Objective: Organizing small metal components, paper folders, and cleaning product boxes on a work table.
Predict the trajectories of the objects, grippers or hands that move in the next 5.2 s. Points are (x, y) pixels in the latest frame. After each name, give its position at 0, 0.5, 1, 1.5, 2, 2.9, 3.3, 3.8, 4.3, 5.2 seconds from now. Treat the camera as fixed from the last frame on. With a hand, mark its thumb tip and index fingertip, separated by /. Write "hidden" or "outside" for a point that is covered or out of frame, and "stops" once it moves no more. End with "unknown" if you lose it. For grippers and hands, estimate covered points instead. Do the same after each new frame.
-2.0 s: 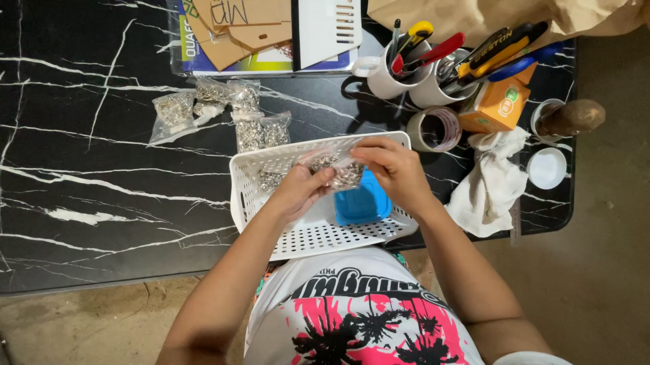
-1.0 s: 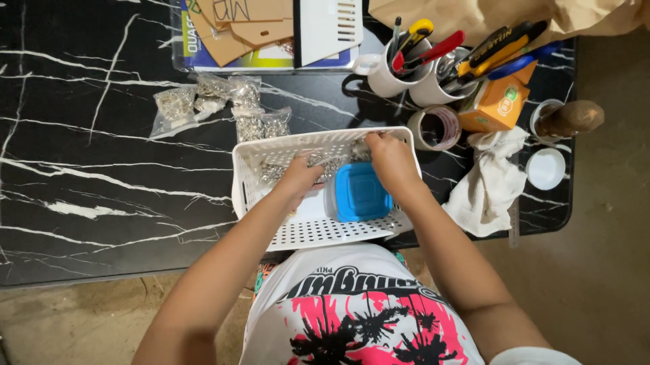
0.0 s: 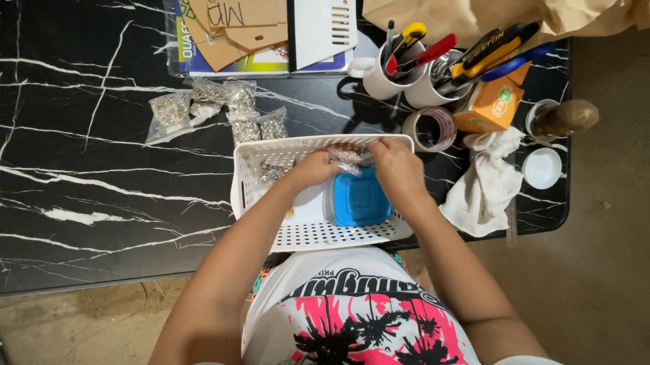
white perforated plastic basket: (324, 194) (324, 194) (324, 194) (324, 194) (324, 194) (324, 194) (324, 194) (335, 175) stops
clear bag of silver metal parts: (348, 159) (352, 164) (352, 155) (346, 158) (341, 156) (354, 147) (345, 144) (348, 140) (348, 140) hidden
clear bag of silver metal parts: (272, 125) (272, 125) (272, 125) (272, 125) (272, 125) (272, 125) (272, 125) (276, 115) (328, 93) (340, 145)
left hand: (339, 168)/(340, 166) (342, 172)/(361, 155) (339, 164)/(347, 154) (332, 157)/(334, 151) (330, 162)/(324, 147) (346, 145)/(343, 139) (327, 117)/(331, 120) (267, 104)/(270, 97) (325, 105)/(322, 94) (326, 142)/(327, 138)
right hand: (382, 157)/(374, 149) (381, 160)/(382, 155) (376, 158)/(374, 152) (364, 164)/(364, 161) (355, 153)/(360, 150) (363, 141)/(367, 140) (360, 135)/(368, 136) (365, 122)/(367, 117) (345, 119)/(354, 82) (349, 147)/(351, 139)

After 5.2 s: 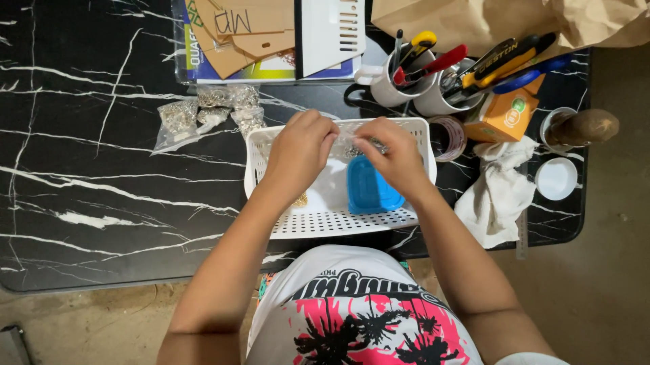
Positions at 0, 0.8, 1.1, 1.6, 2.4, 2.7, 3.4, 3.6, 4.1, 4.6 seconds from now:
clear bag of silver metal parts: (346, 140) (336, 142) (337, 135) (332, 135) (333, 137) hidden hidden hidden hidden hidden
clear bag of silver metal parts: (249, 121) (249, 121) (249, 121) (249, 121) (233, 110) (320, 127) (359, 140) (354, 137) (346, 143) (341, 141)
left hand: (334, 139)/(334, 134) (321, 150)/(322, 146) (324, 142)/(324, 136) (243, 112)/(236, 111) (215, 112)/(215, 106) (293, 130)/(297, 116) (343, 157)/(349, 144) (338, 151)/(342, 144) (335, 131)/(333, 125) (245, 97)/(252, 89)
right hand: (357, 143)/(359, 136) (345, 142)/(341, 134) (348, 134)/(345, 127) (345, 132)/(352, 128) (349, 139)/(352, 127) (331, 135)/(339, 102) (371, 149)/(369, 143) (364, 145)/(363, 139) (356, 157)/(353, 145) (356, 157)/(355, 145)

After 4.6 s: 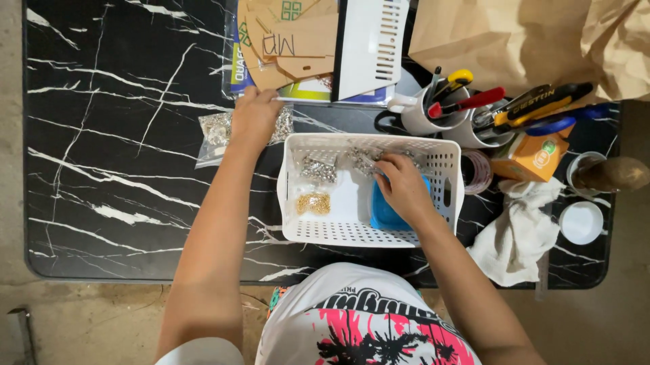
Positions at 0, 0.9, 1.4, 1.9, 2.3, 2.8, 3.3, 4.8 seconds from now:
clear bag of silver metal parts: (281, 122) (278, 125) (321, 115) (387, 165) (360, 167) (357, 164) (345, 161) hidden
clear bag of silver metal parts: (248, 108) (248, 108) (248, 108) (248, 108) (248, 108) (248, 108) (246, 106) (346, 174)
left hand: (275, 112)/(282, 104) (277, 126)/(272, 113) (314, 121)/(308, 98) (373, 161)/(373, 154) (345, 155)/(346, 153) (347, 155)/(351, 150) (232, 115)/(233, 89) (335, 189)/(334, 170)
right hand: (377, 177)/(378, 165) (376, 178)/(376, 167) (395, 160)/(399, 144) (391, 163)/(392, 157) (364, 165)/(365, 161) (367, 162)/(372, 161) (366, 159)/(370, 155) (362, 180)/(364, 174)

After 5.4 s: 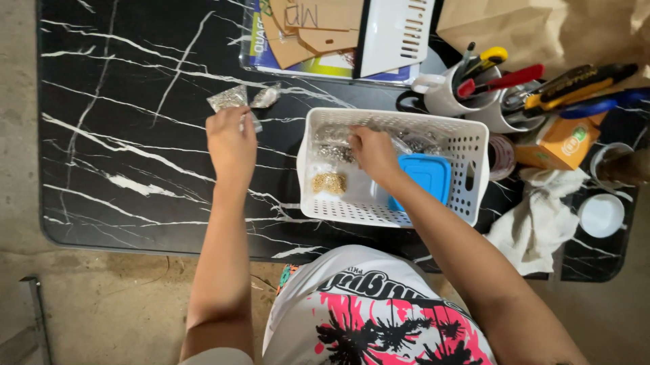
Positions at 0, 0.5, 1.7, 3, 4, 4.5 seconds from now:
tiny wrapped packet of metal parts: (266, 97) (272, 91) (329, 155) hidden hidden hidden
zip bag of pale metal parts: (232, 102) (232, 102) (234, 105) (356, 151) (341, 148) (329, 138)
left hand: (247, 114)/(245, 109) (277, 101)/(269, 83) (236, 119)/(215, 120) (354, 142)/(373, 112) (331, 136)/(340, 122) (332, 161)/(334, 159)
right hand: (350, 138)/(349, 133) (350, 142)/(359, 125) (333, 163)/(334, 150) (363, 158)/(364, 127) (348, 140)/(346, 145) (370, 154)/(369, 131)

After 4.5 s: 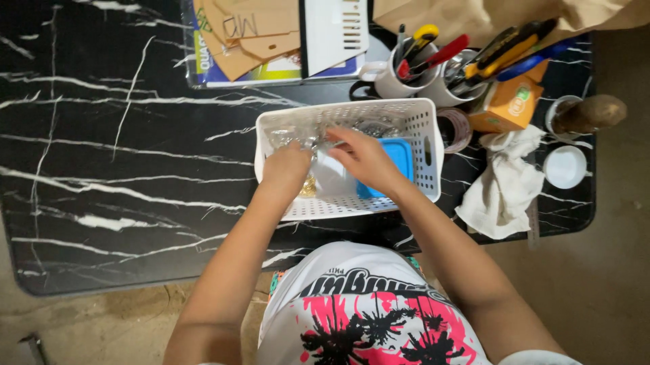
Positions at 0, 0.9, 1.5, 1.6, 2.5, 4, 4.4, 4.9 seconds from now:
white perforated plastic basket: (348, 159) (355, 165) (358, 173) (359, 173) (353, 159) stops
bunch of brown cardboard templates: (261, 28) (261, 28) (261, 28) (261, 28) (280, 18) (340, 4) outside outside
white slotted dustpan with black edge: (334, 33) (334, 33) (334, 33) (334, 33) outside (353, 39) stops
left hand: (302, 164)/(304, 162) (311, 172)/(322, 149) (328, 47)/(298, 35) (328, 52)/(299, 41) (288, 68)/(271, 3) (305, 47)/(302, 44) (326, 49)/(312, 6) (347, 77)/(325, 43)
right hand: (334, 152)/(330, 129) (427, 152)/(446, 122) (430, 157)/(448, 126) (431, 158)/(451, 127) (318, 71)/(320, 48) (350, 33)/(345, 35) (352, 19)/(347, 16) (374, 18)/(359, 23)

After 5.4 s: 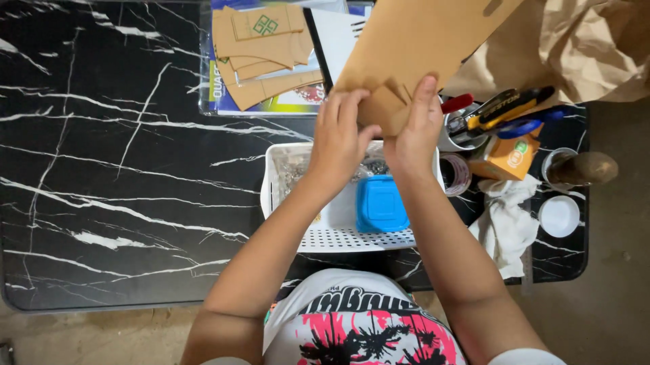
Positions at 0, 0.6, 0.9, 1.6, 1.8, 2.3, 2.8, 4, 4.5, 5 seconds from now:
small container with blue lid: (383, 204) (383, 204) (383, 204) (376, 189) (380, 180) (386, 194) stops
bunch of brown cardboard templates: (416, 51) (420, 100) (455, 128) (423, 176) (377, 221) (352, 231) (352, 238) stops
left hand: (373, 127)/(362, 91) (387, 159)/(376, 119) (354, 175)/(349, 169) (359, 185)/(347, 188) (349, 179)/(349, 180) (335, 215)/(331, 205) (325, 239)/(334, 234) (346, 169)/(346, 166) (341, 159)/(343, 155) (332, 193)/(331, 177)
right hand: (434, 83)/(408, 67) (394, 155)/(399, 130) (437, 167)/(440, 149) (440, 204)/(437, 186) (411, 220)/(398, 205) (380, 223)/(370, 215) (383, 233)/(381, 222) (387, 156)/(383, 154) (397, 159)/(393, 155) (339, 176)/(337, 173)

